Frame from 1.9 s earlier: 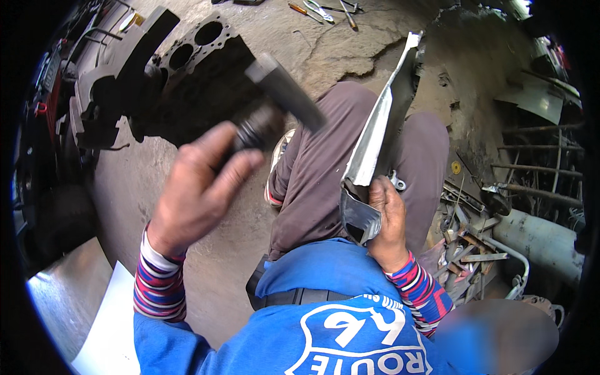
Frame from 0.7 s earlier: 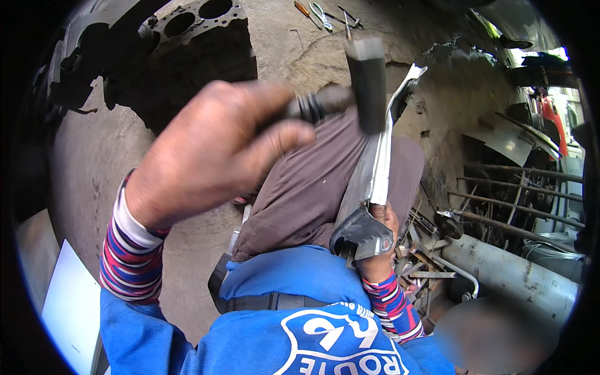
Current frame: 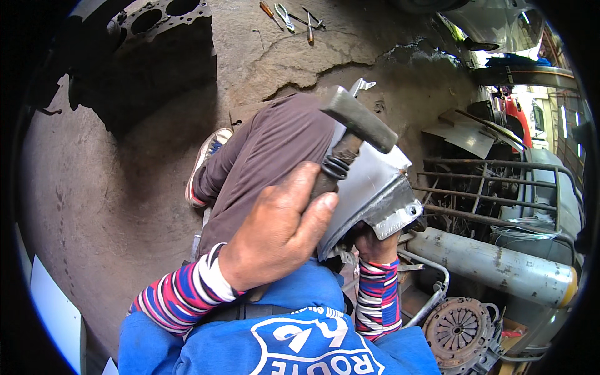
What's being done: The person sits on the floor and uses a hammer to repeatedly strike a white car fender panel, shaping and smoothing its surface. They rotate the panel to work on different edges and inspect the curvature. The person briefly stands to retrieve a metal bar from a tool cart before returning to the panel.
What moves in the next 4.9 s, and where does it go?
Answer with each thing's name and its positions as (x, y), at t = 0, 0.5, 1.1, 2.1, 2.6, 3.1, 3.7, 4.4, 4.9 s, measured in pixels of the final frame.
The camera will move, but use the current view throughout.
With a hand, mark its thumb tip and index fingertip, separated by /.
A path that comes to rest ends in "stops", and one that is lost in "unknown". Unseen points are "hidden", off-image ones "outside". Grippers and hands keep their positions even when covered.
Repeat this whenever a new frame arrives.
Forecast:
steel hammer with rubber collar: (335, 167) (342, 173) (306, 188) (266, 199) (246, 255) (294, 213) (298, 180) (258, 165) (228, 130)
white car fender panel: (367, 183) (362, 187) (363, 165) (348, 159) (345, 158) (348, 163) (346, 175) (340, 173) (344, 179)
left hand: (328, 204)/(323, 192) (326, 188)/(312, 179) (298, 206)/(307, 172) (258, 223)/(263, 196) (278, 245)/(283, 210) (300, 231)/(295, 206) (301, 199)/(300, 207) (259, 188)/(266, 197) (240, 155)/(249, 170)
right hand: (390, 205)/(367, 177) (378, 204)/(362, 179) (370, 184)/(348, 169) (343, 178)/(326, 178) (332, 183)/(326, 187) (333, 192)/(334, 195) (326, 213)/(335, 200) (324, 227)/(339, 198) (331, 230)/(337, 208)

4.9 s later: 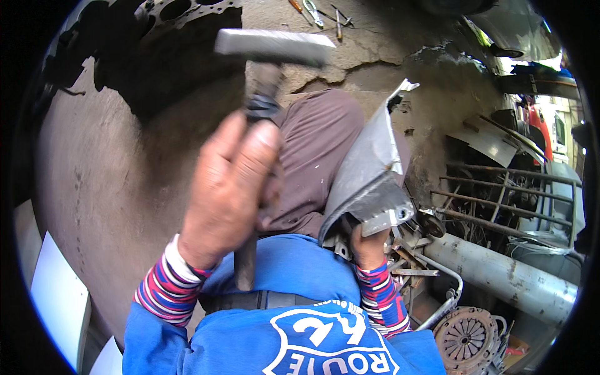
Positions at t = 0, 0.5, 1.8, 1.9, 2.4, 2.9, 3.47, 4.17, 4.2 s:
steel hammer with rubber collar: (262, 108) (282, 102) (342, 107) (359, 89) (327, 43) (319, 88) (384, 74) (396, 94) (391, 80)
white car fender panel: (369, 173) (376, 173) (384, 153) (385, 149) (374, 142) (369, 147) (394, 159) (386, 157) (387, 155)
left hand: (274, 131)/(280, 149) (304, 138)/(299, 151) (351, 117)/(330, 110) (367, 106)/(335, 99) (343, 75)/(306, 68) (321, 104)/(299, 93) (385, 81)/(349, 79) (391, 69)/(388, 52) (383, 68)/(385, 48)
right hand: (353, 224)/(361, 201) (364, 225)/(370, 205) (369, 176)/(372, 173) (370, 174)/(368, 175) (352, 184)/(348, 193) (359, 178)/(352, 185) (413, 169)/(377, 170) (392, 172)/(370, 170) (390, 173)/(370, 170)

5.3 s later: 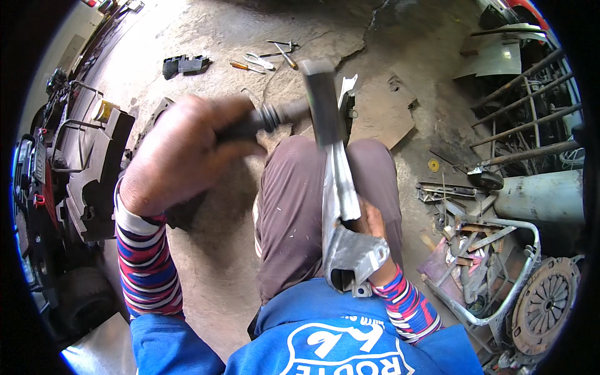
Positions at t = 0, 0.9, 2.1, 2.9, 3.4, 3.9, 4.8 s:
steel hammer with rubber collar: (267, 118) (265, 178) (289, 166) (258, 144) (254, 146) (218, 203) (273, 170)
white car fender panel: (343, 192) (329, 182) (338, 208) (362, 200) (340, 213) (339, 211) (339, 196)
left hand: (247, 150)/(238, 128) (241, 189)/(238, 167) (274, 172)/(259, 159) (255, 165)/(244, 154) (251, 183)/(233, 169) (222, 228)/(219, 222) (265, 184)/(246, 174)
right hand: (355, 198)/(333, 208) (325, 211)/(325, 211) (354, 206)/(338, 206) (381, 216)/(370, 214) (348, 216)/(340, 215) (348, 213)/(331, 218) (348, 205)/(330, 214)

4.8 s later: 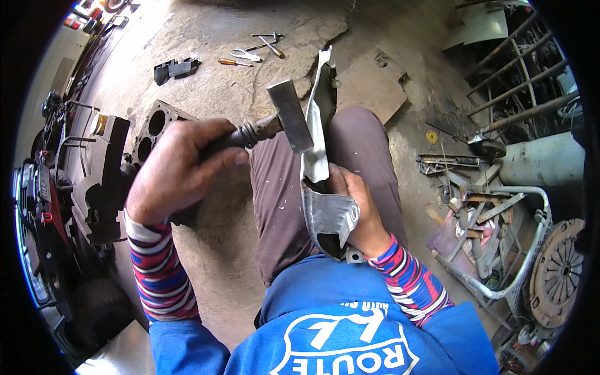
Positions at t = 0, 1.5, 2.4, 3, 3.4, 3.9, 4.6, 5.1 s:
steel hammer with rubber collar: (247, 136) (289, 167) (274, 192) (225, 126) (190, 107) (184, 126) (215, 128) (180, 103)
white car fender panel: (321, 159) (368, 175) (401, 150) (330, 110) (270, 96) (256, 94) (270, 104) (252, 89)
flat dark metal bar: hidden hidden (391, 262) (369, 203) (357, 173) (353, 85) (374, 94) (351, 125)
left hand: (238, 148)/(222, 144) (304, 195)/(297, 184) (303, 212)/(299, 203) (230, 112)/(249, 111) (186, 85)/(205, 82) (179, 101)/(196, 100) (218, 106)/(232, 112) (184, 92)/(200, 93)
right hand: (329, 166)/(314, 179) (404, 175)/(378, 167) (477, 129)/(434, 116) (434, 142)/(402, 140) (368, 104)/(335, 108) (373, 64)/(323, 70) (332, 78)/(325, 90) (358, 90)/(332, 96)

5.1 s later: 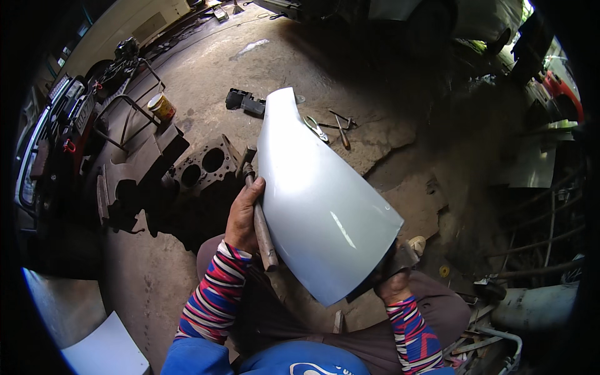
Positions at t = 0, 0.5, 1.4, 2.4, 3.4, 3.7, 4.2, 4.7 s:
steel hammer with rubber collar: (251, 183) (249, 177) (290, 255) (328, 235) (285, 283) (296, 223) (322, 265) (320, 271)
white car fender panel: (321, 206) (312, 203) (339, 244) (347, 260) (341, 251) (348, 255) (354, 266) (365, 263)
flat dark metal bar: (384, 269) (354, 300) (388, 238) (363, 297) (397, 268) (392, 267) (403, 276) (405, 262)
left hand: (260, 178)/(273, 180) (251, 179)/(268, 181) (329, 237)/(332, 243) (328, 245)/(333, 250) (320, 247)/(331, 251) (308, 255)/(305, 243) (331, 299)/(325, 283) (310, 289)/(313, 263)
right hand: (404, 242)/(381, 236) (413, 240)/(386, 240) (387, 207)/(372, 205) (406, 213)/(387, 229) (392, 213)/(370, 222) (390, 211)/(364, 222) (381, 237)/(370, 240) (389, 226)/(375, 234)

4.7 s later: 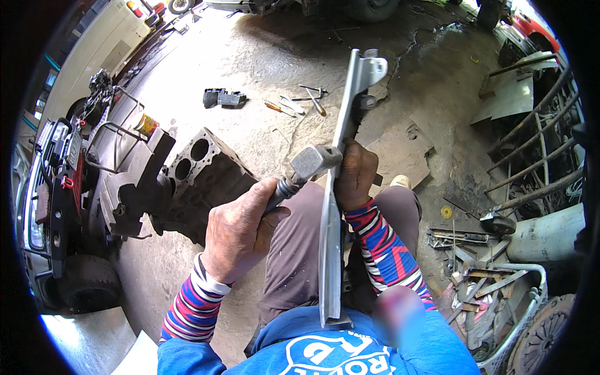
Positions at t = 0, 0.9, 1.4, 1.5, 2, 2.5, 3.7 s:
steel hammer with rubber collar: (286, 188) (270, 203) (258, 195) (256, 229) (265, 200) (247, 206) (343, 177)
white car fender panel: (337, 187) (334, 178) (339, 179) (344, 176) (344, 180) (345, 186) (386, 201)
left hand: (283, 211)/(275, 179) (261, 222)/(258, 194) (266, 209)/(259, 187) (269, 217)/(267, 195) (269, 220)/(263, 191) (264, 221)/(256, 185) (344, 197)/(340, 189)
right hand: (347, 146)/(342, 161) (343, 148)/(343, 160) (355, 148)/(348, 158) (357, 147)/(347, 156) (362, 148)/(354, 155) (368, 149)/(359, 154) (396, 157)/(386, 161)

